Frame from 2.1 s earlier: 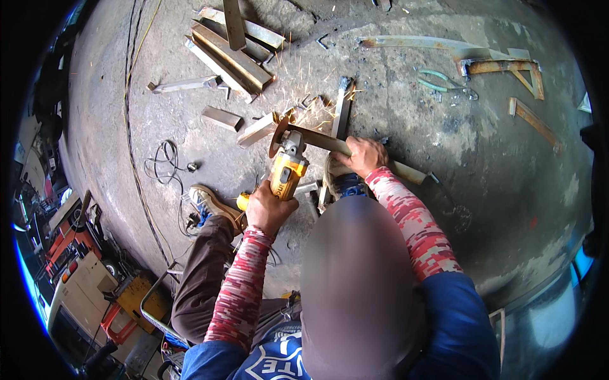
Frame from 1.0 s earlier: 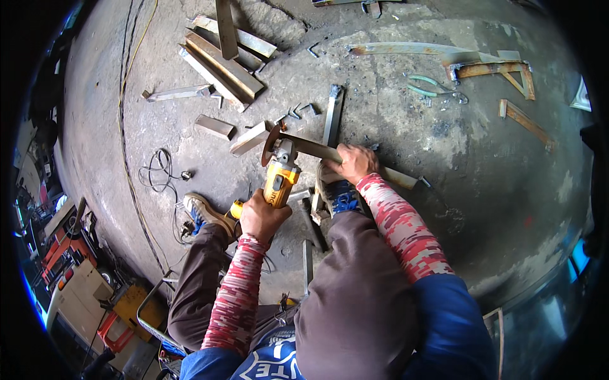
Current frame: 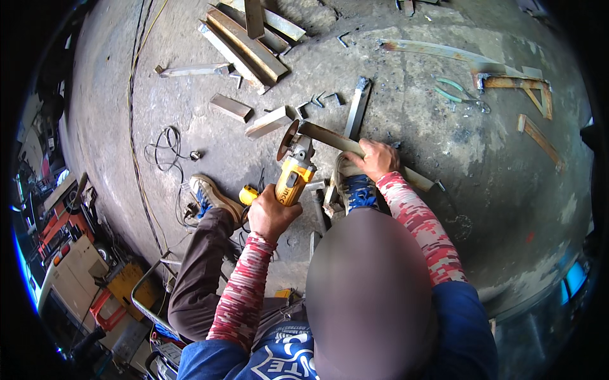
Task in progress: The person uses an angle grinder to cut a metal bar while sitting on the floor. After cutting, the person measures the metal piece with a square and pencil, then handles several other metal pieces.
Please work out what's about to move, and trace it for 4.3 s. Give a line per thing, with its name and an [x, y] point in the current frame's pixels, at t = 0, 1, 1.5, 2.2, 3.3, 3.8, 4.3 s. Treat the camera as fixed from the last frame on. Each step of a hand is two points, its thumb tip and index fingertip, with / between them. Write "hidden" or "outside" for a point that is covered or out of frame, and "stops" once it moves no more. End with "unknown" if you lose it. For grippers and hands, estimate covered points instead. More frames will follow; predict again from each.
yellow angle grinder: [295, 175] [296, 166] [295, 163] [297, 160] [294, 172] [297, 162] [296, 163]
left hand: [297, 206]/[278, 197] [302, 198]/[281, 186] [300, 196]/[280, 184] [301, 193]/[281, 180] [295, 203]/[275, 194] [300, 192]/[280, 180] [300, 193]/[280, 180]

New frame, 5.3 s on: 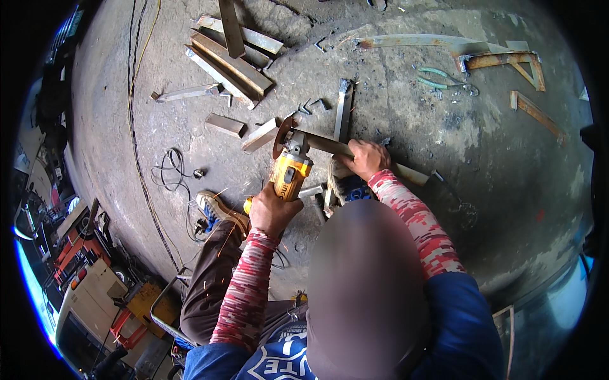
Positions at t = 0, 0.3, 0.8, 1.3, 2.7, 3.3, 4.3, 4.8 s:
yellow angle grinder: [290, 171] [290, 171] [290, 170] [291, 166] [288, 187] [293, 181] stops
long rusty angle iron bar: [362, 156] [362, 156] [362, 156] [362, 157] [360, 143] [362, 149] stops
left hand: [297, 202]/[278, 192] [297, 202]/[277, 192] [298, 200]/[278, 190] [299, 196]/[278, 186] [297, 214]/[281, 208] [298, 208]/[281, 200] [297, 200]/[280, 188] [296, 203]/[278, 192]
right hand: [338, 157]/[352, 150] [338, 157]/[352, 149] [338, 157]/[351, 149] [337, 157]/[352, 150] [361, 151]/[370, 133] [362, 157]/[361, 148] [361, 152]/[359, 148] [360, 152]/[357, 148]

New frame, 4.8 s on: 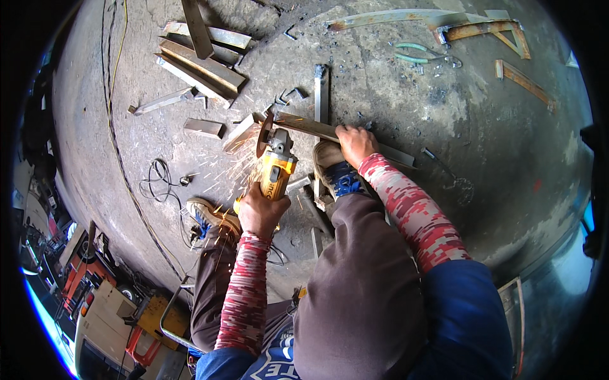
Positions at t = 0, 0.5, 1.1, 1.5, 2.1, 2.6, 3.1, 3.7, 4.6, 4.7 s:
yellow angle grinder: [276, 171] [274, 179] [260, 196] [218, 167] [218, 174] [226, 171] [226, 172] [196, 174] stops
long rusty angle iron bar: [346, 137] [347, 136] [354, 124] [354, 124] [354, 124] [354, 124] [354, 124] [347, 121] [352, 122] [352, 122]
left hand: [283, 198]/[265, 190] [286, 203]/[267, 199] [281, 210]/[275, 208] [241, 173]/[254, 168] [225, 174]/[249, 171] [216, 178]/[250, 167] [218, 180]/[247, 170] [211, 174]/[207, 185] [232, 158]/[215, 155] [242, 153]/[224, 144]
right hand: [344, 137]/[341, 134] [347, 141]/[345, 133] [317, 177]/[317, 163] [292, 229]/[279, 213] [279, 231]/[267, 210] [275, 230]/[275, 203] [278, 221]/[278, 197] [375, 147]/[376, 135] [382, 162]/[379, 137] [373, 153]/[370, 129]

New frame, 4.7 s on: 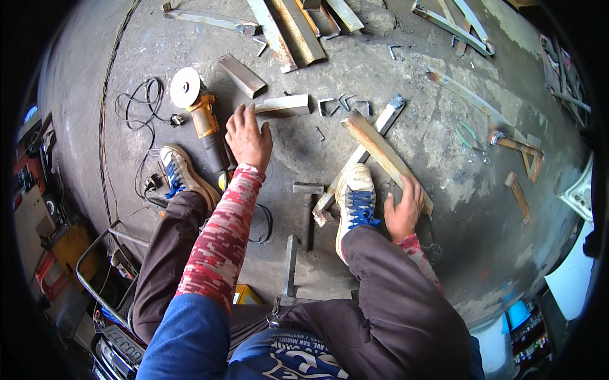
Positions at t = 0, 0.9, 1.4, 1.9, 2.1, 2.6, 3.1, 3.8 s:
long rusty angle iron bar: [389, 160] [397, 158] [435, 212] hidden hidden [582, 272] [528, 320] [524, 325]
short angle iron piece: [283, 106] [300, 134] [258, 219] [271, 256] [260, 245] [272, 212] [263, 146] [340, 114]
left hand: [263, 126]/[251, 105] [295, 151]/[279, 140] [279, 204]/[265, 200] [288, 221]/[282, 208] [282, 209]/[278, 199] [284, 183]/[278, 175] [267, 146]/[267, 144] [340, 120]/[335, 120]
right hand: [392, 196]/[404, 175] [397, 177]/[408, 170] [416, 229]/[427, 227] unknown

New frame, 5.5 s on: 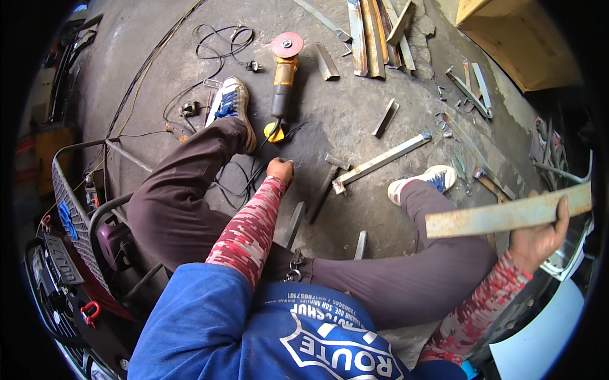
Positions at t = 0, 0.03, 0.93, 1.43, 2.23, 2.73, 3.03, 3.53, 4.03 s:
long rusty angle iron bar: [519, 213] [519, 215] [518, 184] [514, 136] [501, 122] [522, 147] [557, 113] [392, 218] [292, 227]
yellow tape measure: [274, 132] [274, 132] [352, 136] [348, 136] [348, 136] [348, 136] [348, 136] [348, 136] hidden
metal try square: [211, 98] [211, 98] [211, 98] [211, 98] [219, 108] [210, 107] [188, 111] [142, 150] [141, 188]
yellow pencil: hidden hidden hidden hidden hidden [216, 112] [178, 107] [135, 180] [137, 215]
left hand: [291, 160]/[290, 165] [291, 156]/[286, 160] [312, 93]/[313, 99] [140, 122]/[151, 117] [215, 125]/[205, 120] [214, 121]/[208, 119] [190, 108]/[196, 108] [148, 171]/[156, 167] [141, 218]/[153, 220]
right hand: [562, 202]/[555, 192] [563, 202]/[554, 193] [573, 166]/[560, 165] [551, 123]/[533, 121] [534, 94]/[524, 97] [560, 113]/[551, 109] unknown

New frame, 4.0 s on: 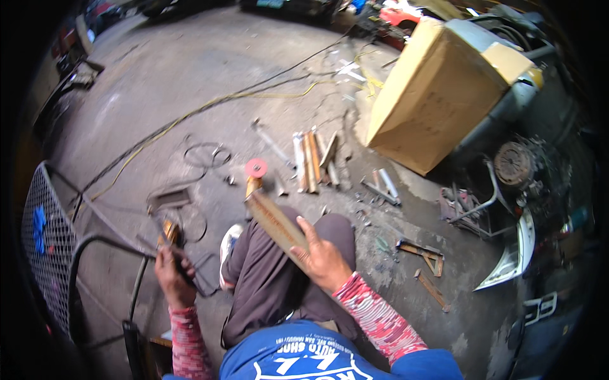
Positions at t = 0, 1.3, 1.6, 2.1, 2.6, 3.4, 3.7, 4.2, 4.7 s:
long rusty angle iron bar: [295, 242] [293, 234] [287, 231] [316, 219] [308, 239] [298, 229] [294, 232] [286, 227] [281, 226]
metal try square: [164, 228] [262, 201] [262, 200] [291, 201] [267, 225] [268, 216] [262, 220] [260, 213] [264, 218]
yellow pencil: [160, 243] [242, 209] [240, 209] [273, 199] [251, 222] [252, 227] [246, 231] [242, 218] [248, 222]
left hand: [164, 246]/[173, 252] [251, 219]/[255, 223] [249, 217]/[254, 216] [278, 214]/[284, 203] [262, 238]/[261, 226] [266, 236]/[262, 222] [260, 240]/[255, 223] [254, 230]/[251, 216] [257, 234]/[253, 217]
right hand: [293, 247]/[300, 216] [296, 239]/[308, 226] [276, 235]/[291, 207] [302, 223]/[309, 199] [289, 235]/[298, 212] [288, 230]/[272, 195] [284, 231]/[272, 192] [279, 227]/[267, 187] [281, 228]/[254, 199]

